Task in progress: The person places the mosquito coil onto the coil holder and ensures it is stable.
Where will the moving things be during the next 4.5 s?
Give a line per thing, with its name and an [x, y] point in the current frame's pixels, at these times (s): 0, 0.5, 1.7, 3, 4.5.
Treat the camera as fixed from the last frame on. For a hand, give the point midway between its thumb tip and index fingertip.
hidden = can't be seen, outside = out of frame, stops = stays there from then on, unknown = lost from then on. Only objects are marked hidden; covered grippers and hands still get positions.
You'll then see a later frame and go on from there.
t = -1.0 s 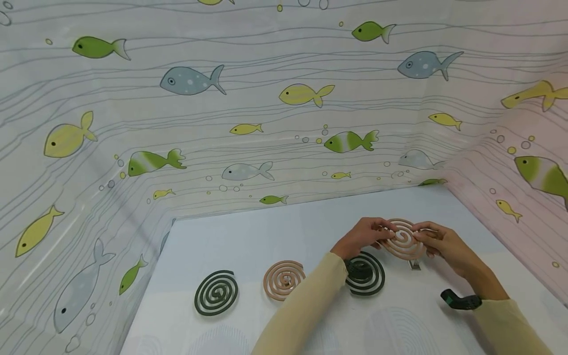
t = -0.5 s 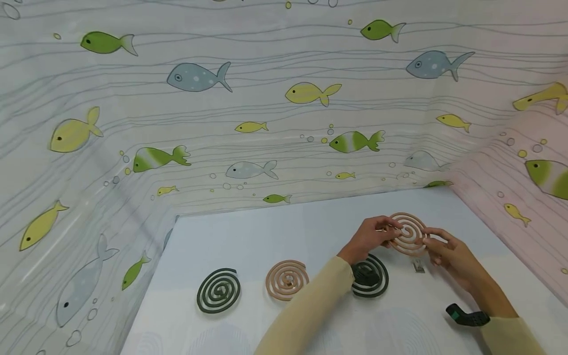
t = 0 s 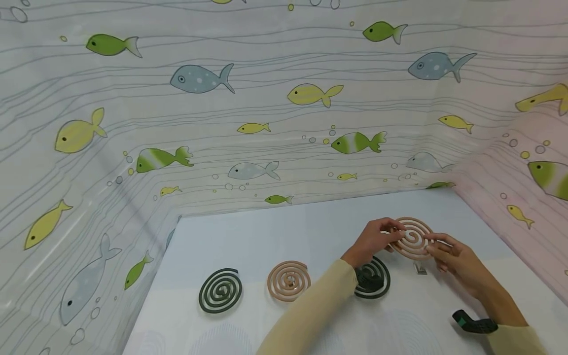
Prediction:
pinkish-brown mosquito coil: [413, 238] [417, 245] [428, 265] stops
left hand: [401, 234] [407, 250] [417, 267] stops
right hand: [424, 244] [427, 246] [434, 263] stops

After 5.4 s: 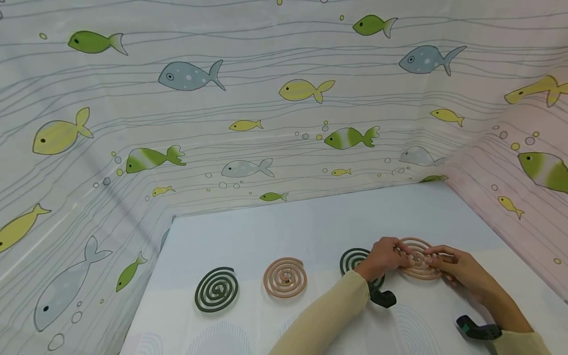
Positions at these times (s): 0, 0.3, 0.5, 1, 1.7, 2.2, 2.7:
left hand: [408, 261] [407, 260] [407, 260] [406, 259] [408, 255] [404, 249] [386, 233]
right hand: [421, 257] [421, 256] [421, 255] [422, 253] [423, 252] [424, 251] [434, 243]

